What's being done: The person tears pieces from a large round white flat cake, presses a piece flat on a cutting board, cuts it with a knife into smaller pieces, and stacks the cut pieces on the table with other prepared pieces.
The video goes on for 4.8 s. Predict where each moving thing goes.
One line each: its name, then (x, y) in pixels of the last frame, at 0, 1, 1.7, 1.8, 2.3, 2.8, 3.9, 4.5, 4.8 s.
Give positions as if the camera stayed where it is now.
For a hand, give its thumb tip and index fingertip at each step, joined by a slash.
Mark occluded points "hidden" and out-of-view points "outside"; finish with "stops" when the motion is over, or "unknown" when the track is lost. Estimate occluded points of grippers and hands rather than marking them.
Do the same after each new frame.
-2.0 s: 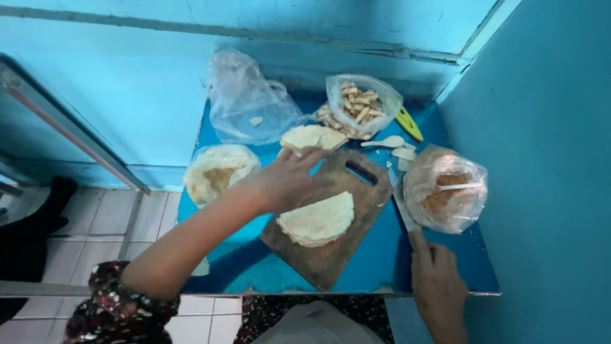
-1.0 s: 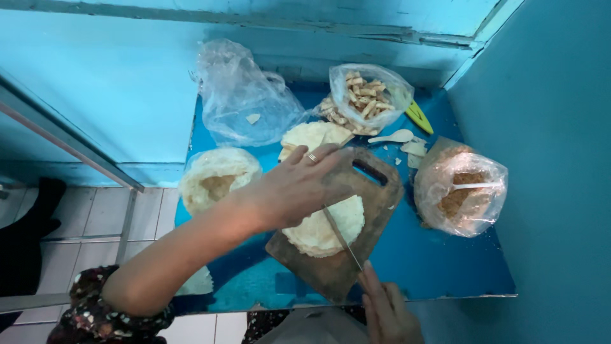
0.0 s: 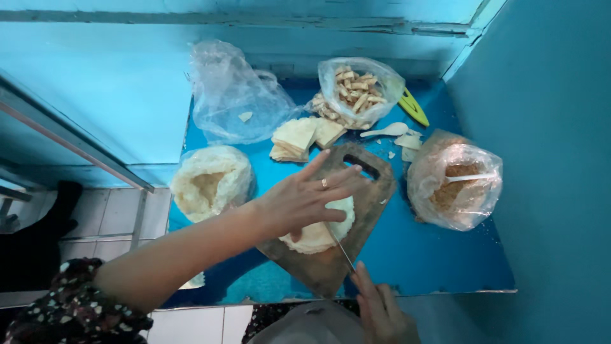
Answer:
knife with wooden handle: (346, 256) (343, 251) (350, 263) (348, 261) (348, 260) (366, 269) (412, 209) stops
stack of white flat cake pieces: (309, 236) (309, 236) (309, 236) (309, 236) (309, 236) (309, 236) (336, 251) (335, 251) (331, 251)
stack of white flat cake pieces: (343, 212) (343, 212) (343, 212) (343, 212) (343, 212) (343, 212) (348, 225) (370, 204) (346, 141)
wooden cutting board: (329, 219) (329, 219) (329, 219) (329, 219) (329, 219) (329, 219) (344, 232) (339, 229) (339, 229)
left hand: (294, 236)/(336, 217) (294, 239)/(337, 217) (297, 242)/(340, 220) (298, 243)/(342, 221) (296, 244)/(339, 219) (297, 243)/(340, 215) (328, 255)/(321, 237) (324, 258)/(327, 223) (327, 255)/(333, 210)
right hand: (362, 299)/(360, 268) (356, 288)/(353, 258) (363, 301)/(360, 271) (364, 303)/(361, 273) (364, 300)/(361, 271) (407, 319)/(399, 289) (354, 235)/(323, 203) (378, 215)/(368, 197) (350, 143)/(334, 134)

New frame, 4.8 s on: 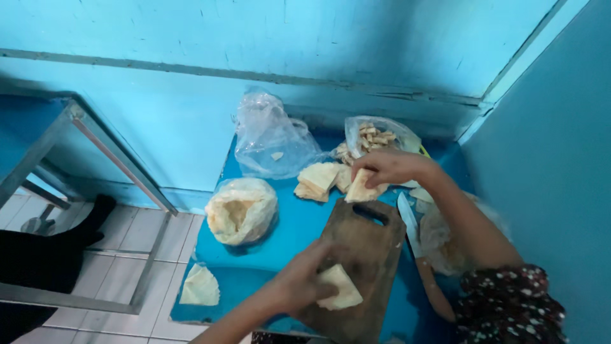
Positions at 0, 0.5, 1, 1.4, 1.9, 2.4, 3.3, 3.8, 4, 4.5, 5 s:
knife with wooden handle: (418, 253) (418, 253) (418, 253) (418, 253) (418, 253) (418, 253) (431, 261) (495, 329) outside (529, 296) (512, 243)
yellow-green knife sheath: (424, 152) (424, 152) (424, 152) (424, 152) (424, 152) (424, 152) (424, 152) (424, 152) (424, 152) (438, 168) (426, 120)
stack of white flat cake pieces: (340, 288) (307, 158) (323, 165) (323, 170) (314, 170) stops
stack of white flat cake pieces: (364, 187) (359, 169) (360, 174) (348, 169) stops
plastic bag of brown sugar: (453, 234) (453, 234) (453, 234) (453, 234) (453, 234) (462, 236) (473, 230) stops
empty clear plastic bag: (272, 138) (272, 138) (272, 138) (272, 138) (266, 130) (290, 134) (281, 136) stops
left hand: (336, 289)/(346, 247) (314, 155)/(300, 130) (328, 171)/(326, 132) (324, 174)/(321, 144) (268, 143)/(275, 139) (280, 165)/(278, 138) (448, 201)/(437, 200) (444, 209)/(412, 201) (434, 166)/(428, 159) (436, 156)/(446, 154) (426, 117)/(435, 118)
right hand: (366, 189)/(353, 179) (358, 159)/(350, 155) (370, 168)/(367, 159) (347, 166)/(353, 163) (352, 165)/(367, 149) (469, 219)/(482, 195) (427, 288)/(436, 260) outside outside outside/(567, 335) (535, 299)/(554, 281)

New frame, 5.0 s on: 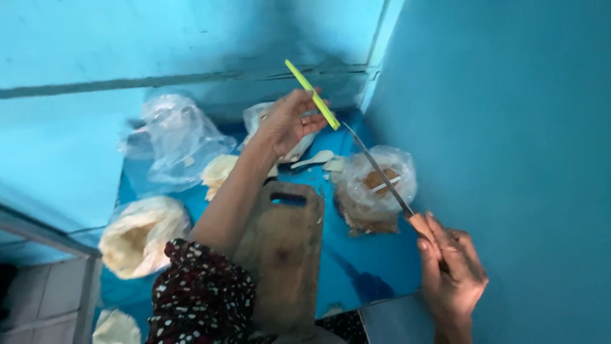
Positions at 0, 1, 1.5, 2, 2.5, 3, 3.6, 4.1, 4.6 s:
knife with wooden handle: (393, 192) (359, 231) (350, 239) (340, 231) (333, 228) (341, 243) (397, 131) (355, 139) (329, 131)
yellow-green knife sheath: (313, 95) (286, 136) (272, 144) (269, 140) (255, 144) (251, 153) (339, 120) (342, 153) (331, 148)
left hand: (308, 92)/(321, 91) (276, 136)/(297, 123) (263, 136)/(273, 110) (269, 140)/(277, 128) (246, 131)/(264, 128) (238, 130)/(260, 138) (349, 137)/(323, 113) (340, 141)/(338, 136) (300, 196)/(294, 185)
right hand: (423, 235)/(433, 214) (382, 275)/(386, 257) (382, 277)/(385, 257) (380, 265)/(372, 250) (366, 263)/(357, 248) (371, 285)/(373, 266) (411, 151)/(407, 135) (365, 153)/(351, 135) (339, 152)/(334, 149)

